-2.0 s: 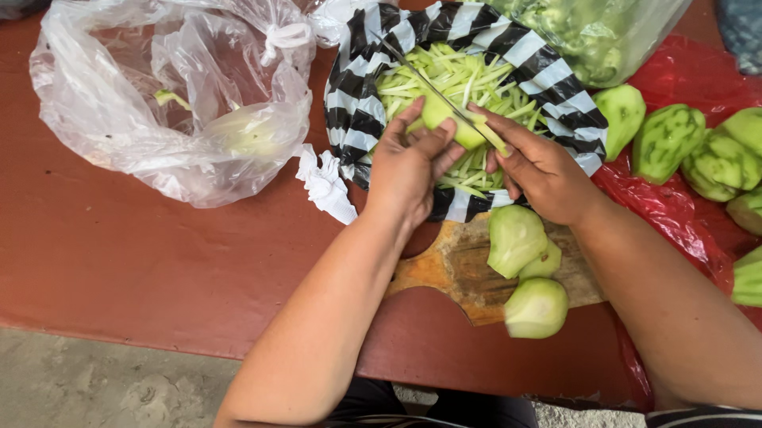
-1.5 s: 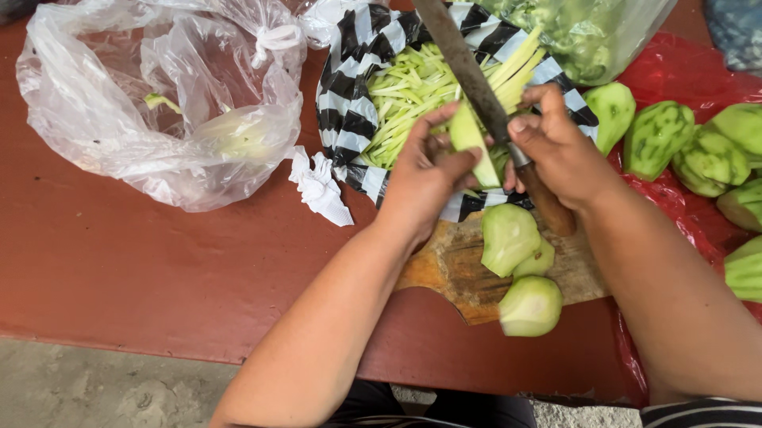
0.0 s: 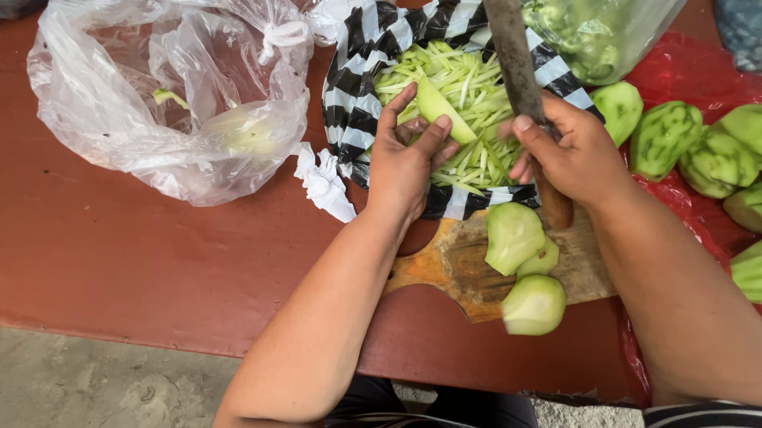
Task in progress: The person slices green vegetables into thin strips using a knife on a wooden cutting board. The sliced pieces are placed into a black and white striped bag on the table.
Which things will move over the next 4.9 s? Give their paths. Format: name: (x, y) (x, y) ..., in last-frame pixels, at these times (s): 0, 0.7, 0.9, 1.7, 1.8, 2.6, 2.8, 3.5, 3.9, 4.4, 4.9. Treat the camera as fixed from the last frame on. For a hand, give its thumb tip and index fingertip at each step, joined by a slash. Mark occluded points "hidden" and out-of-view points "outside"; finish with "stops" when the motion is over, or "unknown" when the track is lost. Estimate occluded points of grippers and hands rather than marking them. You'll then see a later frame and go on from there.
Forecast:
knife with wooden handle: (526, 101) (459, 120) (459, 119) (492, 96) (479, 98) (451, 117) (450, 114) (483, 100) (449, 119) (474, 122) (448, 119)
pale green chayote slice: (443, 112) (429, 105) (429, 105) (496, 152) (471, 130) (424, 105) (428, 106) (474, 134) (425, 107) (480, 141) (422, 108)
left hand: (442, 122)/(415, 89) (429, 116)/(401, 89) (429, 119)/(402, 91) (488, 160)/(489, 121) (462, 140)/(452, 105) (418, 114)/(396, 89) (423, 114)/(402, 89) (461, 138)/(453, 112) (416, 113)/(401, 94) (471, 143)/(459, 128) (409, 109)/(396, 104)
right hand: (518, 126)/(507, 116) (498, 149)/(471, 121) (497, 150)/(470, 119) (513, 128)/(494, 94) (510, 134)/(487, 101) (490, 155)/(464, 118) (492, 152)/(467, 115) (510, 139)/(488, 100) (499, 162)/(464, 124) (506, 145)/(479, 103) (498, 162)/(467, 121)

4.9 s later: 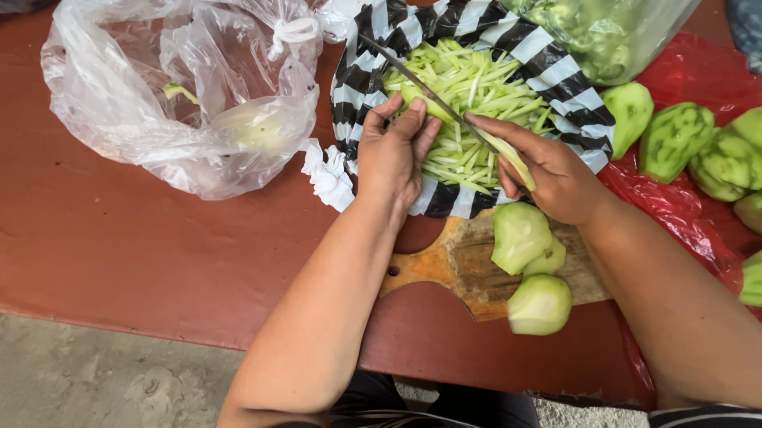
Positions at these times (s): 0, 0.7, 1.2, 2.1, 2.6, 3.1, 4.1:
knife with wooden handle: (455, 115) (462, 113) (497, 101) (455, 115) (455, 116) (461, 110) (470, 115)
pale green chayote slice: (429, 105) (461, 120) (492, 139) (443, 113) (448, 116) (473, 126) (497, 144)
left hand: (415, 106)/(402, 101) (446, 122)/(439, 109) (481, 141)/(475, 114) (427, 109)/(427, 99) (432, 113)/(437, 105) (442, 114)/(446, 115) (467, 132)/(472, 128)
right hand: (504, 160)/(474, 118) (506, 148)/(475, 108) (521, 129)/(520, 67) (504, 153)/(474, 124) (503, 152)/(474, 123) (509, 150)/(478, 120) (508, 141)/(490, 125)

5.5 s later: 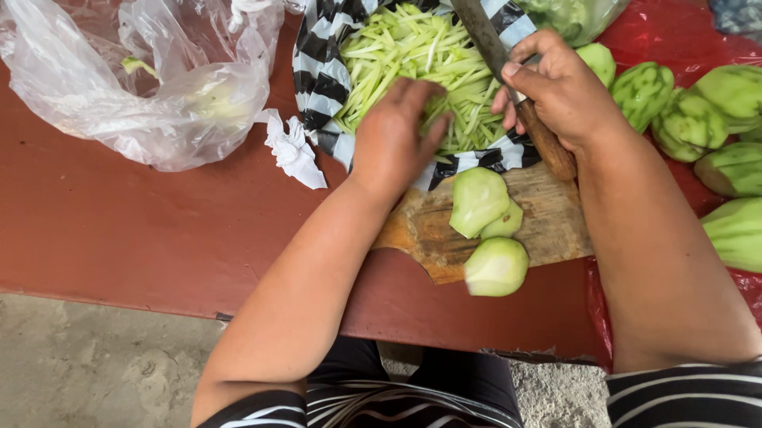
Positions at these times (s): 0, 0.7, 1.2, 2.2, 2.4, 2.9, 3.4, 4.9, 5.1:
knife with wooden handle: (505, 71) (509, 70) (521, 62) (534, 65) (539, 63) (449, 94) (436, 92) stops
pear-shaped peeled chayote chunk: (479, 200) (482, 194) (446, 161) (470, 207) (465, 203) stops
flat chayote slice with brown spot: hidden hidden (463, 135) (497, 144) (486, 129) (426, 72) (435, 76) (446, 80) (447, 80)
left hand: (448, 114)/(441, 93) (479, 229)/(478, 169) (449, 105)/(476, 86) (475, 180)/(490, 143) (479, 137)/(474, 124) (416, 88)/(415, 77) (424, 93)/(428, 83) (436, 100)/(436, 89) (435, 99)/(434, 87)
right hand: (508, 65)/(507, 52) (503, 60)/(483, 48) (505, 57)/(496, 52) (508, 110)/(495, 58) (500, 99)/(494, 44) (459, 112)/(443, 67) (449, 117)/(440, 65) (444, 114)/(445, 77) (447, 114)/(444, 82)

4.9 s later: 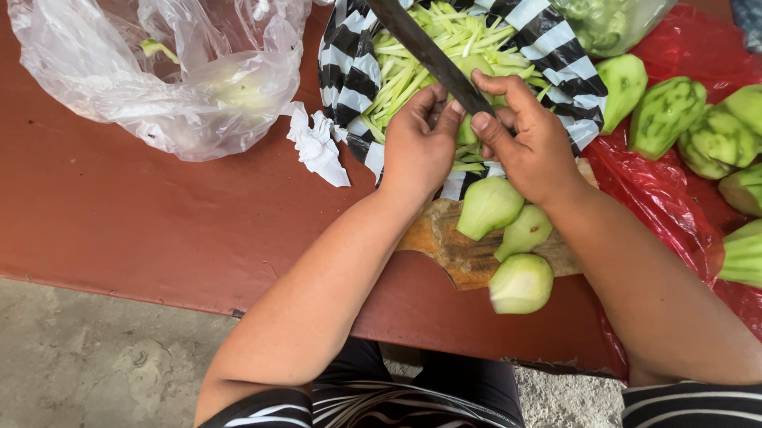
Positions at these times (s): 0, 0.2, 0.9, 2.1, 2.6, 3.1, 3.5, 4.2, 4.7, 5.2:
knife with wooden handle: (467, 93) (467, 93) (505, 34) outside outside (425, 4) (548, 151) (535, 158) (535, 161) (542, 156)
flat chayote slice with brown spot: (473, 83) (473, 84) (458, 86) hidden (504, 23) (461, 45) (454, 50) (449, 59) stops
left hand: (461, 103)/(461, 92) (460, 102)/(458, 90) (443, 87)/(447, 81) (506, 75)/(488, 45) (508, 72)/(488, 48) (462, 56)/(468, 44) (443, 54)/(447, 43) (444, 60)/(448, 50) (449, 63)/(451, 53) (460, 73)/(452, 55)
right hand: (472, 118)/(473, 81) (474, 118)/(473, 86) (518, 45)/(502, 35) (218, 4)/outside (234, 14)/outside (423, 6)/outside (579, 209)/(570, 155) (562, 215)/(555, 171) (560, 217)/(555, 173) (568, 210)/(562, 167)

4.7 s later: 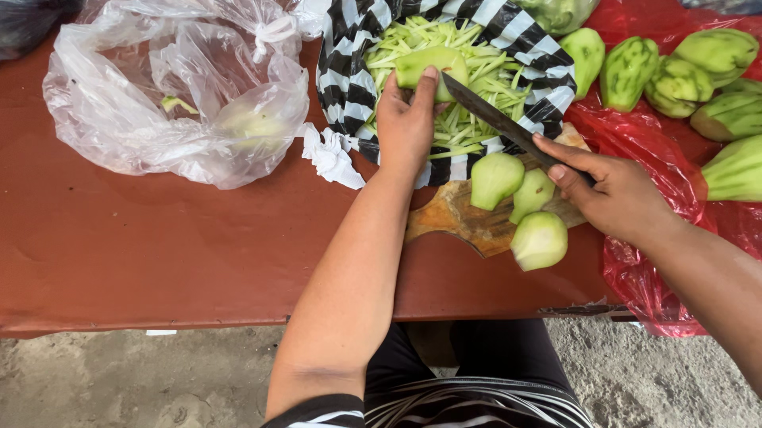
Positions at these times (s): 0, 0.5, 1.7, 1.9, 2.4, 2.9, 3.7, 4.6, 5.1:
left hand: (431, 71)/(430, 63) (442, 76)/(432, 64) (442, 79)/(428, 60) (442, 82)/(430, 63) (440, 77)/(425, 57) (444, 74)/(427, 55) (444, 76)/(426, 54) (435, 72)/(422, 53) (438, 73)/(424, 52)
right hand: (551, 177)/(539, 143) (557, 170)/(543, 136) (567, 171)/(551, 136) (570, 170)/(552, 134) (570, 177)/(553, 144) (570, 176)/(554, 142) (567, 174)/(553, 140) (563, 176)/(548, 145) (562, 175)/(547, 143)

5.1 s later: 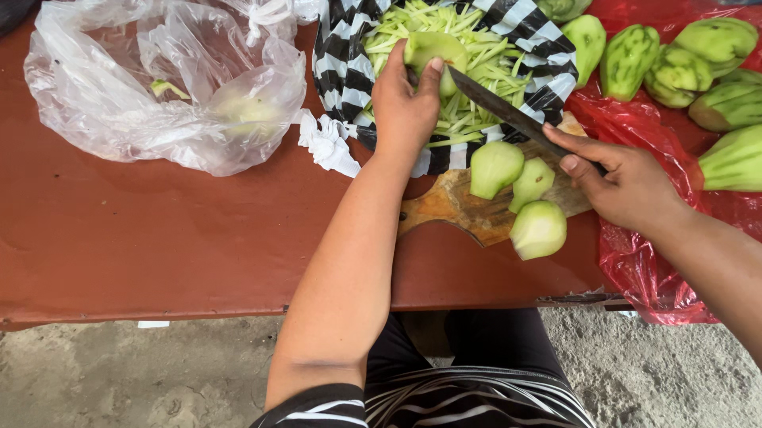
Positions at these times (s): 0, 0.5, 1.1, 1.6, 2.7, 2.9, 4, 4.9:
knife with wooden handle: (527, 125) (526, 126) (520, 127) (524, 123) (527, 101) (521, 106) (496, 90) (397, 38)
flat chayote slice with brown spot: (437, 55) (438, 58) (432, 60) (431, 55) (423, 54) (420, 53) (386, 37) (354, 54)
left hand: (438, 61)/(424, 40) (440, 62)/(420, 38) (431, 62)/(427, 52) (432, 61)/(418, 40) (428, 53)/(415, 34) (421, 55)/(413, 42) (380, 41)/(376, 32) (345, 59)/(338, 52)
right hand: (562, 167)/(548, 134) (557, 167)/(543, 132) (549, 169)/(535, 135) (559, 164)/(544, 131) (574, 138)/(555, 110) (562, 143)/(543, 109) (532, 124)/(513, 92) (415, 35)/(402, 37)

